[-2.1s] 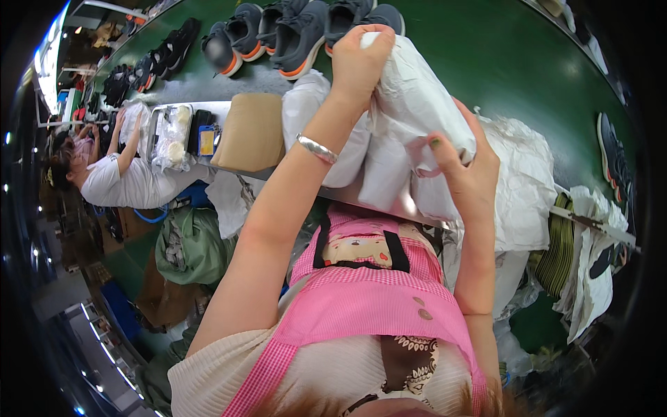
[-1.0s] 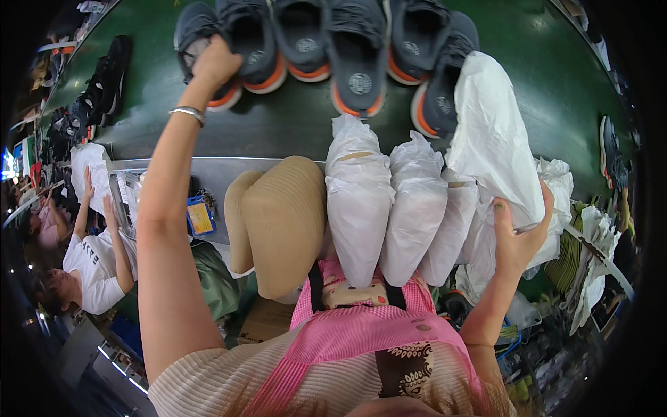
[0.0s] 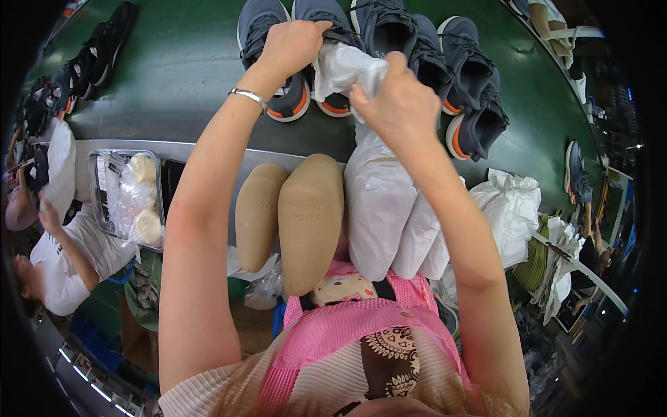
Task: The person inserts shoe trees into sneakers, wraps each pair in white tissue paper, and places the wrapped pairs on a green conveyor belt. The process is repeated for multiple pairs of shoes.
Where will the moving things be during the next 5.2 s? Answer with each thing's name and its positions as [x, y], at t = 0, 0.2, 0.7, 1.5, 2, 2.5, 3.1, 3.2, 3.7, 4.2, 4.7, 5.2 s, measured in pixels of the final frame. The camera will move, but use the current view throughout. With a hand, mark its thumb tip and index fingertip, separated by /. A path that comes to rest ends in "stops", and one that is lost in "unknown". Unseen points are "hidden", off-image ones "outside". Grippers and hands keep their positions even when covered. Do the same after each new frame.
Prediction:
tissue-wrapped shoe tree: [349, 71] [331, 47] [321, 50] [310, 46] [234, 39] stops
grey sneaker with orange heel: [269, 54] [269, 54] [269, 54] [246, 54] [212, 76] stops
grey sneaker with orange heel: [325, 52] [327, 55] [319, 59] [314, 64] [248, 40] stops
grey sneaker with orange heel: [384, 29] [384, 29] [384, 29] [384, 29] [353, 57] [443, 134] [386, 100] stops
grey sneaker with orange heel: [429, 58] [429, 58] [429, 58] [429, 58] [391, 89] [463, 112] [446, 110] stops
grey sneaker with orange heel: [466, 63] [466, 63] [466, 63] [466, 63] [466, 63] [494, 101] [467, 60] stops
grey sneaker with orange heel: [478, 122] [478, 122] [478, 122] [478, 122] [478, 122] [514, 128] [489, 129] stops
tan cardboard shoe tree: [257, 216] [257, 216] [257, 216] [257, 216] [257, 216] [250, 217] [243, 218] [245, 236] [248, 248] [242, 236] [230, 205] [222, 239]
left hand: [315, 38]/[328, 25] [314, 31]/[327, 21] [306, 34]/[318, 23] [289, 45]/[295, 8] [356, 70]/[354, 50] [430, 131]/[436, 118] [245, 157]/[246, 163] [249, 166]/[248, 177] [233, 170]/[234, 174] [221, 199]/[226, 193] [211, 172]/[216, 172] [176, 204]/[197, 180]
right hand: [357, 89]/[389, 73] [326, 58]/[352, 42] [332, 61]/[344, 56] [319, 45]/[326, 28] [383, 120]/[397, 105] [471, 123]/[476, 126] [279, 210]/[277, 196] [256, 210]/[251, 198] [219, 220]/[216, 201] [227, 210]/[226, 197] [206, 254]/[204, 232] [250, 246]/[258, 196]

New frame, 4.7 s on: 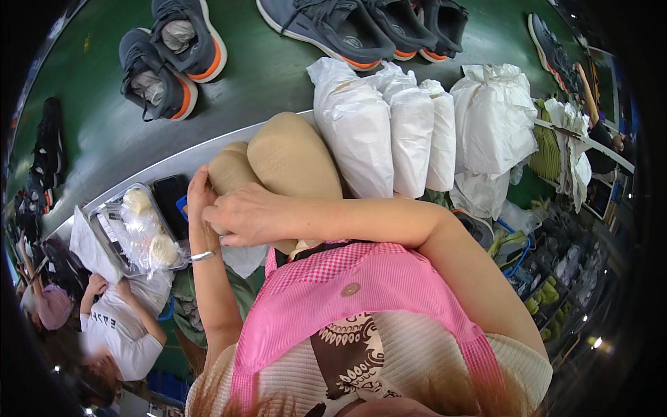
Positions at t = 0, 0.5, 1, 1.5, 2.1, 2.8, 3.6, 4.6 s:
tan cardboard shoe tree: [236, 188] [238, 210] [370, 169] [466, 161] [448, 138] [522, 108] hidden hidden
white tissue paper sheet: [494, 115] [494, 115] [494, 115] [496, 119] [500, 111] [550, 138] [523, 115] [533, 108]
left hand: [206, 166]/[211, 164] [182, 199]/[195, 172] [346, 166]/[344, 148] [466, 152]/[451, 146] [453, 128]/[443, 130] [513, 91]/[492, 81] [436, 68]/[430, 68] [568, 93]/[557, 80]
right hand: [229, 239]/[220, 218] [256, 187]/[249, 143] [487, 172]/[490, 163] [477, 148]/[473, 139] [460, 71]/[470, 75] [573, 140]/[574, 130] [610, 95]/[612, 88] [589, 120]/[572, 94]

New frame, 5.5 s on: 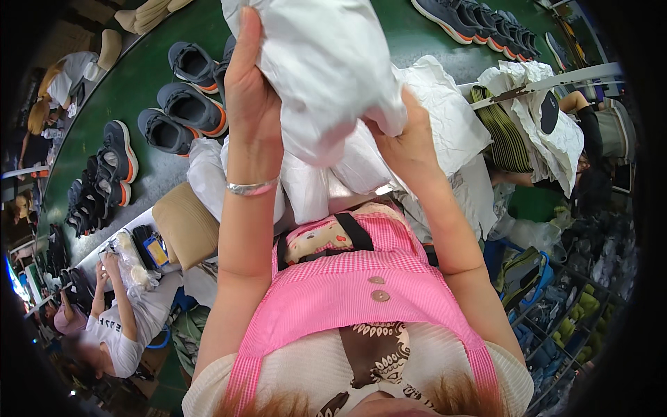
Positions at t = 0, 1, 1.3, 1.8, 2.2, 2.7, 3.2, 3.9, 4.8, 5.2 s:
grey sneaker with orange heel: [167, 132] [167, 132] [167, 132] [167, 132] [157, 140] [164, 142] [161, 147] [154, 149] [173, 112] [173, 112]
grey sneaker with orange heel: [192, 108] [192, 108] [192, 108] [192, 108] [192, 108] [192, 108] [192, 108] [194, 123] [207, 90] [207, 90]
grey sneaker with orange heel: [231, 76] [231, 76] [231, 76] [231, 76] [231, 76] [231, 76] [231, 76] [216, 98] [262, 70] [262, 70]
white tissue paper sheet: [325, 73] [359, 90] [282, 95] [174, 129] [131, 164] [129, 156] [135, 153] [142, 147] [166, 110] [166, 110]
tan cardboard shoe tree: [188, 224] [188, 224] [188, 224] [188, 224] [188, 224] [188, 224] [188, 224] [188, 224] [187, 238] [187, 240]
left hand: [235, 23]/outside [341, 96]/[342, 80] [280, 95]/[273, 80] [197, 125]/[221, 105] [149, 151]/[141, 142] [150, 132]/[149, 120] [146, 134]/[145, 123] [157, 152]/[140, 151] [188, 190]/[198, 178] [185, 194]/[194, 181]
right hand: [356, 115]/[356, 93] [406, 58]/[371, 72] [313, 124]/[334, 74] [223, 143]/[233, 83] [177, 153]/[168, 122] [155, 144]/[149, 130] [155, 152]/[159, 134] [173, 108]/[175, 91] [164, 211]/[161, 203] [153, 219]/[158, 208]

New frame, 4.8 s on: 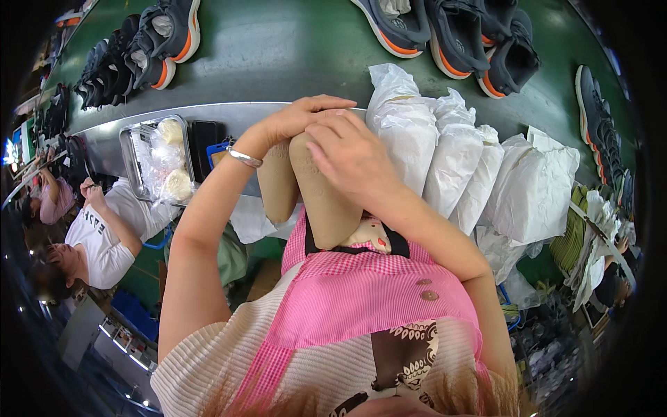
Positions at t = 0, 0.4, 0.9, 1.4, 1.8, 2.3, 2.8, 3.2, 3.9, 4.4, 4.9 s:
tan cardboard shoe tree: [326, 193] [323, 195] [315, 194] [414, 197] [475, 227] hidden hidden hidden hidden hidden hidden
white tissue paper sheet: [534, 188] [534, 188] [534, 188] [534, 188] [529, 188] [551, 284] [543, 161] [531, 167] [562, 171] [541, 188] [525, 149]
left hand: [340, 118]/[353, 105] [333, 121]/[349, 109] [257, 114]/[288, 91] [373, 180]/[396, 159] [469, 205]/[469, 190] unknown
right hand: [314, 143]/[314, 129] [278, 143]/[293, 127] [335, 143]/[343, 117] [521, 231]/[525, 222] [512, 232]/[516, 225] [543, 332]/[545, 331] unknown

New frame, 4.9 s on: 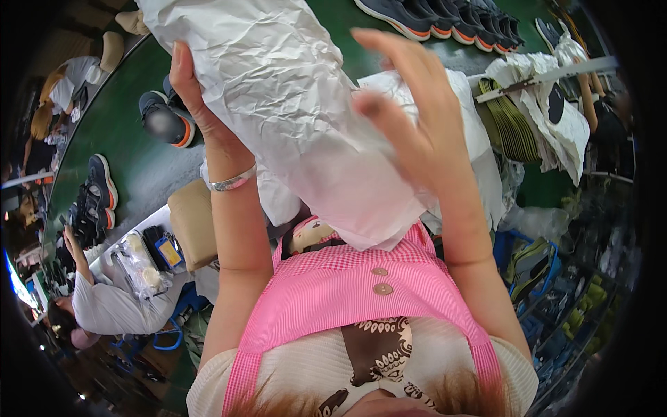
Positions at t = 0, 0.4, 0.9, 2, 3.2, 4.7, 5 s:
grey sneaker with orange heel: [202, 91] [202, 91] [202, 91] [202, 91] [178, 114] [157, 119] [157, 119]
grey sneaker with orange heel: [217, 44] [217, 44] [217, 44] [217, 44] [217, 44] [198, 85] [220, 86]
grey sneaker with orange heel: [272, 67] [272, 67] [272, 67] [272, 67] [272, 67] [226, 85] [279, 54]
white tissue paper sheet: [287, 109] [284, 100] [315, 106] [292, 79] [174, 122] [152, 124] [152, 124]
left hand: [178, 46]/[212, 17] [192, 68]/[224, 33] [256, 100]/[279, 69] [285, 96]/[298, 90] [171, 108]/[168, 99] [180, 106]/[177, 88] [226, 108]/[223, 103]
right hand: [330, 109]/[355, 51] [360, 108]/[358, 82] [419, 96]/[364, 81] [313, 143]/[330, 84] [179, 125]/[190, 101] [206, 135]/[204, 119] [266, 83]/[251, 73]

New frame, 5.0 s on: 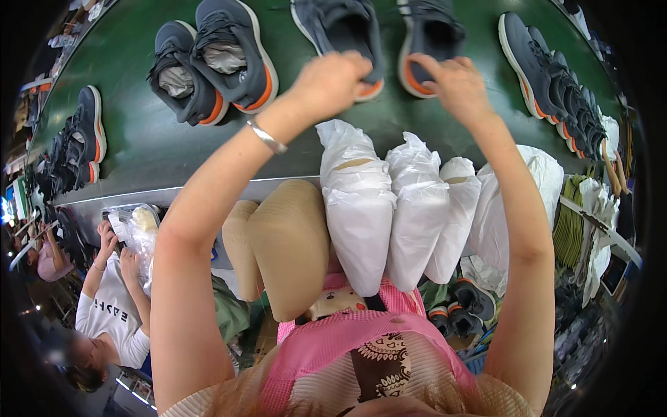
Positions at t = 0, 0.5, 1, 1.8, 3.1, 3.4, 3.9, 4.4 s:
grey sneaker with orange heel: [344, 41] [359, 64] [353, 70] [288, 48] stops
grey sneaker with orange heel: [430, 44] [382, 38] [382, 38] [382, 38] [382, 38] [382, 38] [382, 38] hidden
tan cardboard shoe tree: [240, 250] [240, 250] [240, 250] [245, 259] [256, 256] [342, 249] [530, 231] [620, 215]
white tissue paper sheet: [521, 203] [521, 203] [521, 203] [521, 203] [521, 203] [522, 205] [545, 204] [533, 378]
left hand: [363, 88]/[357, 76] [340, 25]/[337, 19] [335, 20]/[339, 24] [227, 208]/[232, 202] [215, 272]/[226, 236] [314, 264]/[324, 238] [525, 254]/[521, 214] [616, 182]/[602, 159]
right hand: [427, 85]/[417, 61] [362, 23]/[356, 15] [355, 5]/[357, 13] [244, 219]/[236, 208] [435, 272]/[442, 233] [500, 253]/[503, 245] [550, 255]/[556, 247] unknown

